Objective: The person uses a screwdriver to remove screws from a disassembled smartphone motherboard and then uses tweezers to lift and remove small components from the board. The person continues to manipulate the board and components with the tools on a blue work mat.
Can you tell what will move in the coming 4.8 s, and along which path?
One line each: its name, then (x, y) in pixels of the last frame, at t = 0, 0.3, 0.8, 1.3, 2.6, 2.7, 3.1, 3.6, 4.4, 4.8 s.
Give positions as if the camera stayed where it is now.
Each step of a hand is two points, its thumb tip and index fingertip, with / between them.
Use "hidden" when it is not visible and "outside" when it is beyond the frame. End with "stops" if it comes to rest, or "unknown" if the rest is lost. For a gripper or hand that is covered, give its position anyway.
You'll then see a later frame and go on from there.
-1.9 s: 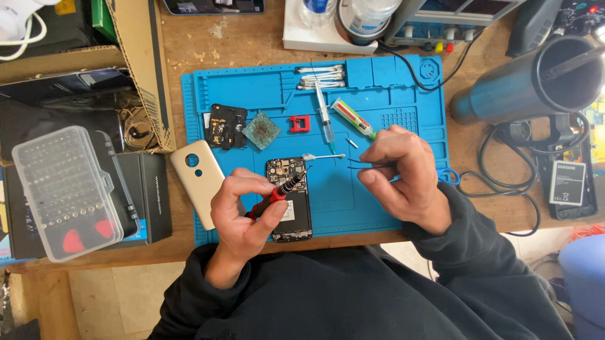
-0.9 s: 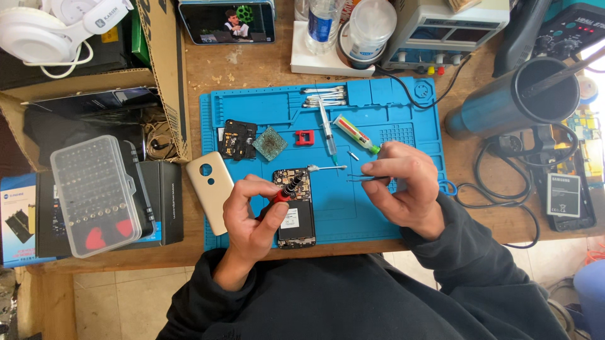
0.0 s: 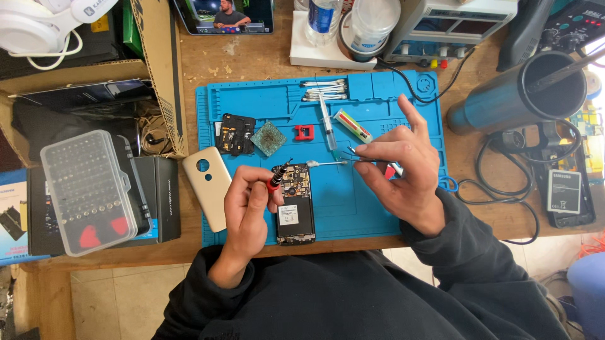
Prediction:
red and black precision screwdriver: (273, 186) (273, 187) (270, 186) (266, 186) (282, 201) (277, 199) (273, 198) (282, 202) (267, 192) (267, 187)
black curved tweezers: (364, 161) (359, 163) (354, 169) (357, 178) (305, 188) (301, 191) (297, 189) (307, 197) (340, 150) (359, 146)
left hand: (260, 185)/(275, 184) (273, 191)/(276, 180) (271, 191)/(281, 181) (256, 187)/(283, 185) (314, 210)/(304, 203) (310, 209)/(302, 202) (307, 205)/(301, 200) (315, 214)/(305, 205) (251, 191)/(300, 186) (255, 185)/(294, 188)
right hand: (356, 160)/(358, 152) (351, 166)/(355, 155) (349, 167)/(352, 164) (359, 181)/(362, 167) (318, 207)/(324, 170) (317, 205)/(336, 175) (330, 180)/(374, 194) (310, 218)/(314, 207) (330, 180)/(332, 180) (339, 170)/(332, 168)

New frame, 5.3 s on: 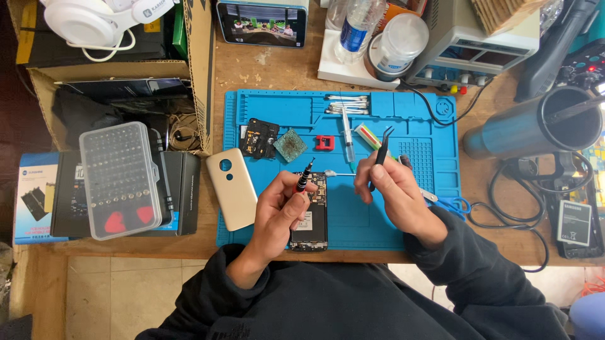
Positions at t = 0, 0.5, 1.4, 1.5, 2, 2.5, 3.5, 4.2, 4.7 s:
black curved tweezers: (381, 157) (374, 157) (383, 169) (383, 168) (383, 169) (377, 170) (379, 168) (365, 168) (366, 167)
left hand: (300, 196)/(312, 190) (294, 193)/(315, 191) (294, 196)/(318, 201) (296, 197)/(319, 200) (299, 199)/(319, 197) (289, 199)/(318, 205) (285, 191)/(312, 196) (290, 195)/(311, 190) (286, 196)/(314, 190)
right hand: (377, 166)/(360, 188) (371, 169)/(353, 187) (371, 177)/(377, 193) (375, 176)/(376, 195) (376, 178)/(370, 196) (371, 180)/(363, 198) (383, 171)/(352, 195) (364, 174)/(360, 170) (372, 173)/(360, 164)

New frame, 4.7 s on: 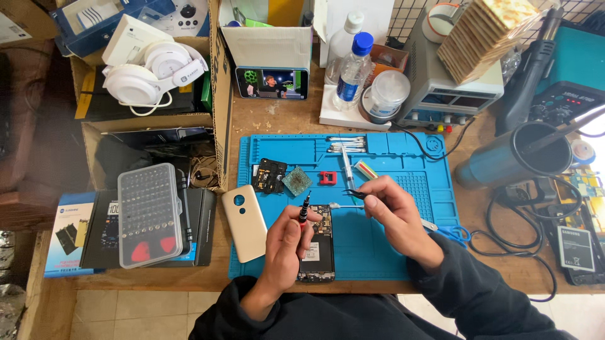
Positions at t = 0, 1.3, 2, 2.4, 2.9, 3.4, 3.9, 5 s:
black curved tweezers: (365, 196) (371, 202) (364, 199) (362, 200) (368, 200) (377, 194) (373, 198) (370, 204)
left hand: (294, 223)/(319, 219) (295, 222)/(316, 213) (296, 223)/(316, 217) (296, 221)/(316, 219) (290, 221)/(316, 220) (293, 217)/(305, 207) (309, 222)/(301, 210) (300, 221)/(318, 211)
right hand: (370, 201)/(360, 195) (366, 205)/(365, 200) (365, 203)/(364, 202) (363, 202)/(358, 200) (370, 200)/(365, 200) (377, 194)/(374, 191) (373, 198)/(370, 194) (369, 204)/(366, 199)

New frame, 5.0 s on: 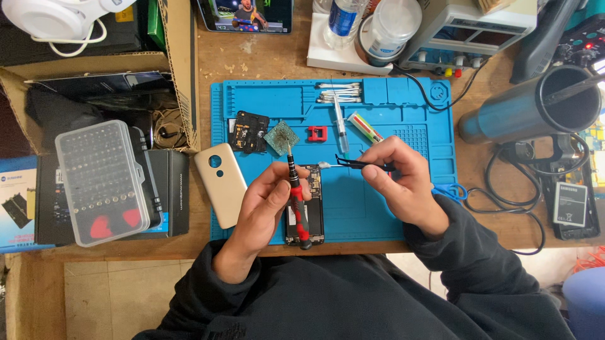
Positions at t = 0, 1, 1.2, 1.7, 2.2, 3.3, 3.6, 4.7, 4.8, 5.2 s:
red and black precision screwdriver: (297, 194) (294, 198) (291, 197) (295, 199) (300, 201) (293, 200) (279, 191) (292, 192) stops
black curved tweezers: (366, 165) (366, 165) (366, 165) (381, 168) (372, 177) (373, 180) (372, 178) (356, 182) stops
left hand: (285, 187)/(306, 173) (287, 191)/(301, 175) (291, 197)/(295, 177) (308, 207)/(297, 183) (309, 211)/(304, 188) (282, 186)/(308, 187) (274, 183)/(306, 187) (305, 196)/(318, 174) (309, 195)/(320, 173) (310, 199)/(321, 176)
right hand: (365, 165)/(361, 160) (367, 166)/(364, 160) (368, 165)/(364, 160) (383, 170)/(378, 165) (366, 181)/(365, 172) (371, 189)/(372, 175) (365, 185)/(367, 172) (364, 194)/(367, 183) (362, 194)/(363, 182) (359, 194)/(361, 182)

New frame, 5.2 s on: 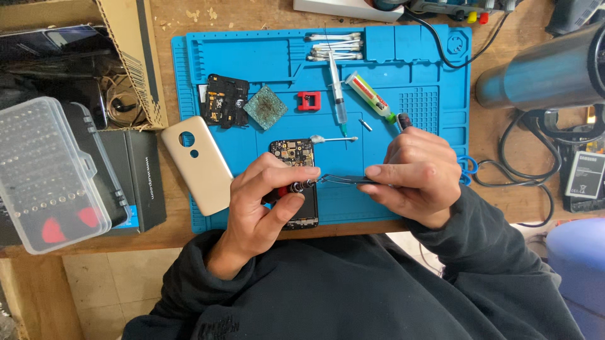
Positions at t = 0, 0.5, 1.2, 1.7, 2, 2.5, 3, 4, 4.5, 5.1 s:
red and black precision screwdriver: (283, 191) (283, 190) (239, 184) (238, 185) (243, 183) (270, 186) (309, 197) (349, 183) (332, 213) (350, 162)
black curved tweezers: (355, 179) (355, 179) (350, 118) (342, 120) (371, 121) (357, 177) stops
opened smartphone with exposed motherboard: (294, 185) (294, 185) (294, 185) (294, 185) (294, 185) (294, 185) (294, 185) (295, 183) (304, 200) (304, 178)
left hand: (303, 195)/(316, 165) (303, 195)/(317, 166) (227, 187)/(257, 170) (224, 184)/(256, 171) (230, 181)/(261, 168) (249, 186)/(272, 169) (296, 208)/(311, 178) (294, 233)/(298, 139) (314, 243)/(312, 166) (265, 156)/(315, 129)
right hand: (362, 184)/(364, 171) (364, 183)/(367, 173) (349, 118)/(355, 117) (338, 119)/(345, 117) (362, 127)/(372, 119) (363, 172)/(374, 159) (324, 216)/(319, 197) (350, 202)/(350, 197) (316, 202)/(348, 210) (314, 181)/(346, 178)

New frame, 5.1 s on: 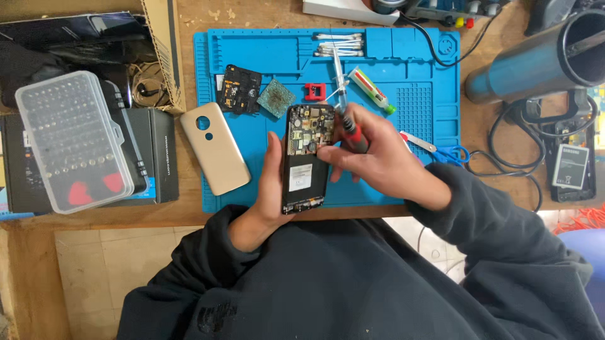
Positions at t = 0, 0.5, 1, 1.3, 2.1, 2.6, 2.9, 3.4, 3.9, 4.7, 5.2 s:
red and black precision screwdriver: (353, 132) (392, 65) (417, 123) (419, 119) (402, 102) (402, 97) (379, 108) (364, 148) (365, 148) (369, 149) (372, 149)
left hand: (276, 126)/(320, 110) (256, 130)/(311, 102) (260, 126)/(322, 107) (258, 126)/(324, 110) (268, 128)/(333, 121) (268, 135)/(323, 114) (271, 132)/(321, 113) (285, 140)/(320, 115) (288, 140)/(320, 114) (296, 144)/(319, 116) (300, 146)/(319, 118)
right hand: (320, 151)/(348, 146) (401, 87)/(416, 66) (482, 131)/(457, 140) (483, 127)/(454, 135) (461, 106)/(470, 91) (469, 95)/(472, 89) (423, 108)/(447, 94) (405, 159)/(415, 149) (404, 157)/(413, 151) (419, 171)/(418, 144) (419, 164)/(419, 141)

